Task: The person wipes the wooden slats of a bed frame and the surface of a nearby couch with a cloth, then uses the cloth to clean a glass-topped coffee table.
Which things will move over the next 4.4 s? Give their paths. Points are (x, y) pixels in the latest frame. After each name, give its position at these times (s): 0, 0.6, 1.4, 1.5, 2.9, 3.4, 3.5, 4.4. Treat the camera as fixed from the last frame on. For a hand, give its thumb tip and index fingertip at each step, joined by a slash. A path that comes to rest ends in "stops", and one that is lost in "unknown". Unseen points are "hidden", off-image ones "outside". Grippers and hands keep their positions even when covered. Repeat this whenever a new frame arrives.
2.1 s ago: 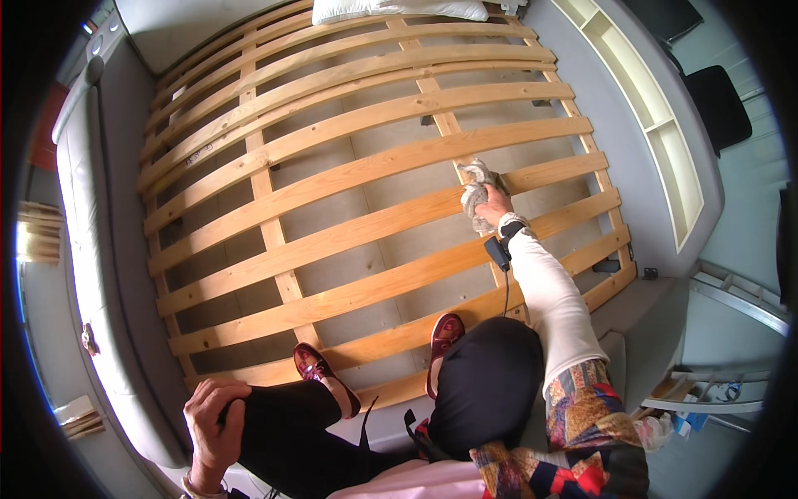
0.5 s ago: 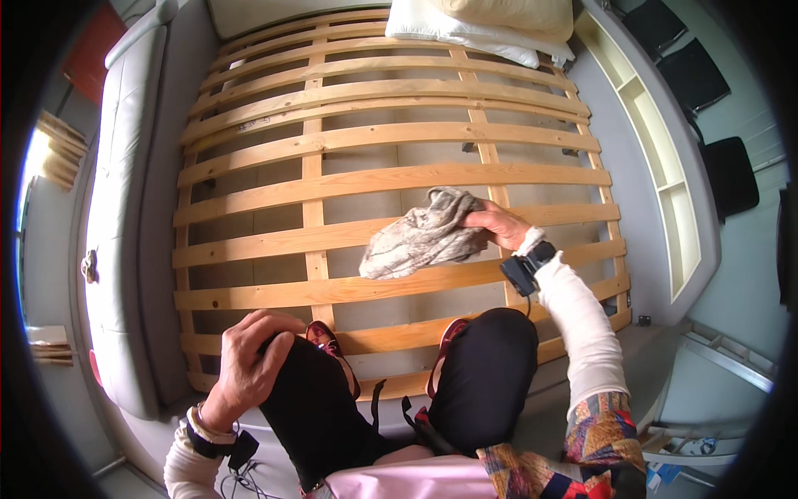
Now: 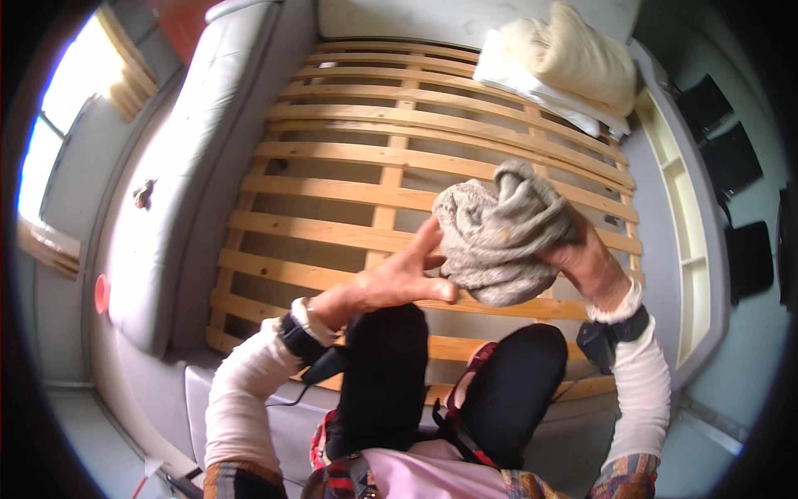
crumpled grey-beige cloth: (501, 235) (320, 215) (381, 255) (400, 257) (254, 233) (278, 224) (298, 232) (342, 230)
left hand: (452, 290)/(450, 213) (322, 214)/(318, 202) (398, 262)/(400, 243) (401, 267)/(404, 248) (244, 232)/(241, 228) (275, 232)/(280, 221) (291, 235)/(298, 225) (327, 207)/(337, 195)
right hand: (535, 245)/(515, 198) (526, 325)/(520, 304) (554, 352)/(554, 340) (554, 352)/(553, 340) (541, 322)/(538, 317) (537, 311)/(535, 307) (538, 313)/(536, 309) (551, 316)/(553, 304)

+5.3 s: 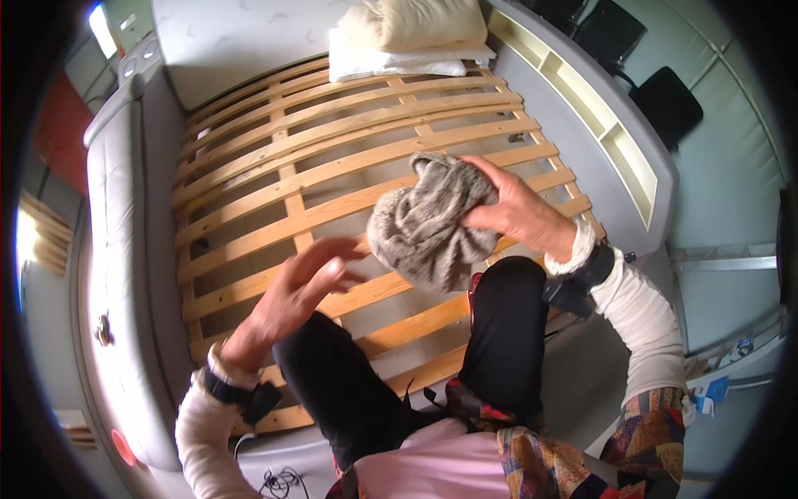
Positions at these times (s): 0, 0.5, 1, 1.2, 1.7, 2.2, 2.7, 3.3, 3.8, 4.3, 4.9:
crumpled grey-beige cloth: (431, 222) (464, 194) (443, 221) (443, 222) (515, 215) (502, 229) (523, 244) (482, 248) (476, 246) (506, 243) (472, 256)
left hand: (344, 264)/(355, 243) (310, 314)/(312, 304) (306, 292)/(313, 294) (318, 276)/(325, 278) (313, 279)/(320, 280) (318, 284)/(324, 285) (311, 334)/(317, 324) (306, 357)/(311, 348) (302, 353)/(308, 346) (313, 340)/(320, 338) (318, 334)/(325, 331)
right hand: (464, 217)/(443, 165) (471, 199)/(471, 175) (454, 232)/(438, 207) (454, 219)/(445, 208) (523, 219)/(528, 205) (516, 233)/(512, 218) (535, 242)/(532, 228) (489, 246)/(492, 228) (476, 253)/(475, 235) (519, 242)/(522, 229) (473, 260)/(477, 243)

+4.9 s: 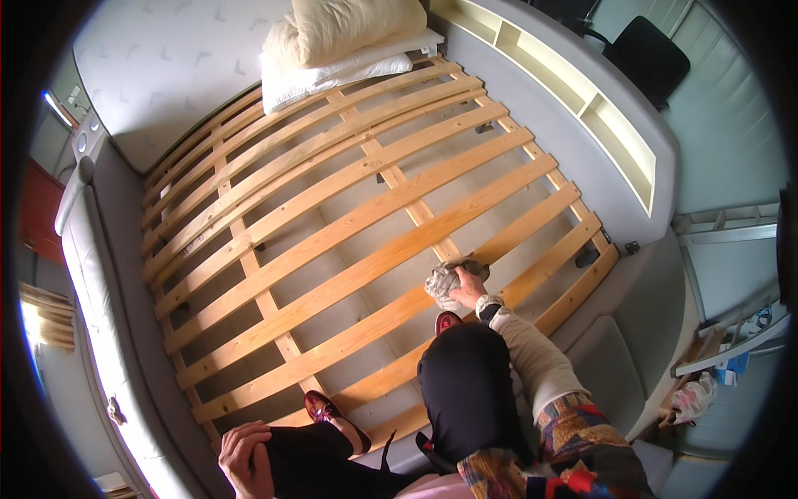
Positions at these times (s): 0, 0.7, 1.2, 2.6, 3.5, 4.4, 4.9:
crumpled grey-beige cloth: (449, 282) (461, 271) (434, 288) (506, 293) (515, 293) (525, 253) (495, 261)
left hand: (259, 441)/(266, 436) (260, 440)/(268, 434) (258, 439)/(266, 433) (283, 456)/(281, 449) (346, 414)/(351, 384) (379, 419)/(378, 405) (352, 449)/(356, 446)
right hand: (451, 287)/(454, 266) (459, 273)/(467, 256) (451, 279)/(450, 262) (513, 297)/(520, 274) (535, 289)/(529, 270) (545, 249)/(538, 227) (503, 260)/(506, 240)

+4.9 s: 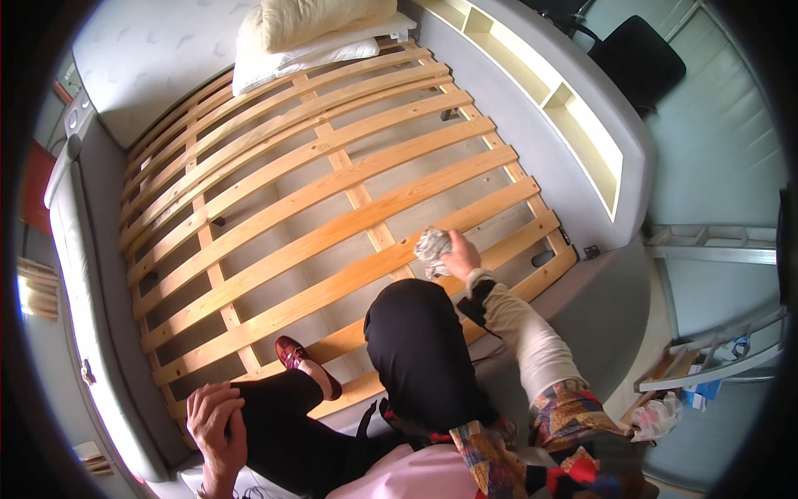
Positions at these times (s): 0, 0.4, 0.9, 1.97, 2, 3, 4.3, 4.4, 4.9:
crumpled grey-beige cloth: (433, 251) (422, 252) (497, 212) (537, 239) (533, 246) (472, 248) (383, 216) (403, 209) (458, 190)
left hand: (235, 406)/(237, 403) (226, 398)/(232, 392) (219, 393)/(226, 387) (219, 393)/(227, 387) (218, 393)/(227, 387) (221, 389)/(229, 383) (221, 390)/(228, 383) (219, 389)/(226, 383) (222, 383)/(228, 377)
right hand: (442, 250)/(446, 230) (433, 252)/(426, 236) (499, 212)/(507, 199) (538, 239)/(552, 228) (535, 246)/(549, 234) (479, 246)/(481, 235) (411, 214)/(402, 200) (437, 202)/(431, 187) (455, 206)/(468, 189)

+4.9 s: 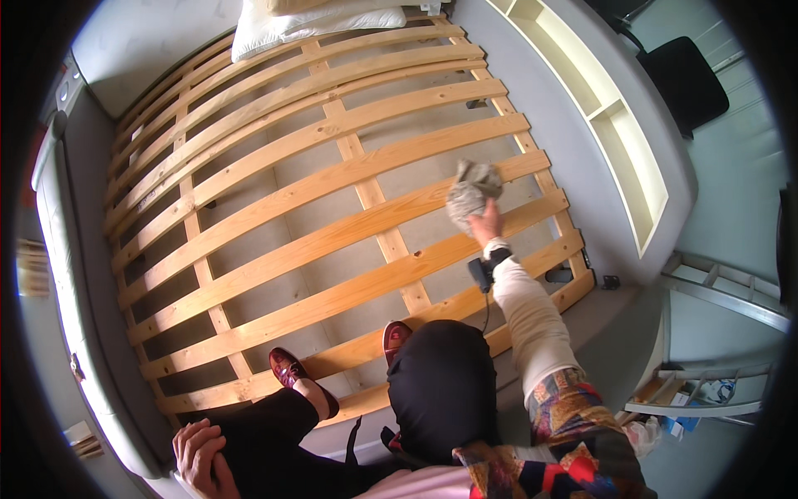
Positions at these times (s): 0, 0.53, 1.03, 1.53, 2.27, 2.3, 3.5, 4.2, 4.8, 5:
crumpled grey-beige cloth: (473, 195) (367, 291) (432, 257) (399, 265) (424, 252) (417, 255) (366, 230) (316, 230) (263, 285) (245, 291)
left hand: (216, 451)/(221, 441) (222, 457)/(221, 447) (221, 462)/(218, 456) (239, 479)/(198, 454) (317, 491)/(272, 480) (318, 491)/(272, 481) outside outside outside outside
right hand: (467, 213)/(483, 195) (398, 307)/(383, 289) (457, 267)/(460, 247) (437, 258)/(437, 235) (429, 247)/(424, 225) (424, 249)/(418, 228) (379, 236)/(371, 215) (345, 220)/(320, 184) (277, 272)/(248, 259) (253, 275)/(228, 264)

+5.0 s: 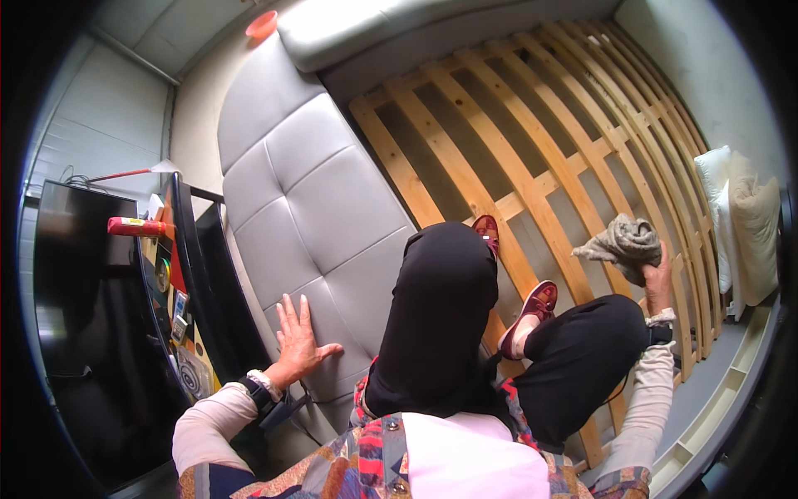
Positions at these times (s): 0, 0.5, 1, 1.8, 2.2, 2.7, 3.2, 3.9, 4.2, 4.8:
crumpled grey-beige cloth: (623, 245) (592, 223) (600, 201) (625, 224) (613, 247) (609, 235) (601, 222) (582, 242) (567, 264) hidden
left hand: (338, 349)/(299, 293) (346, 370)/(301, 311) (359, 358)/(310, 302) (345, 344)/(310, 295) (351, 303)/(348, 293) (277, 307)/(291, 284) (240, 332)/(267, 304) (263, 314)/(291, 298) (271, 302)/(303, 290) (210, 277)/(217, 272)
right hand: (642, 258)/(647, 235) (605, 231)/(606, 209) (612, 208)/(615, 185) (633, 233)/(641, 209) (611, 255)/(619, 237) (615, 246)/(618, 227) (596, 234)/(600, 220) (592, 248)/(592, 231) (577, 265)/(578, 246) (531, 229)/(530, 216)

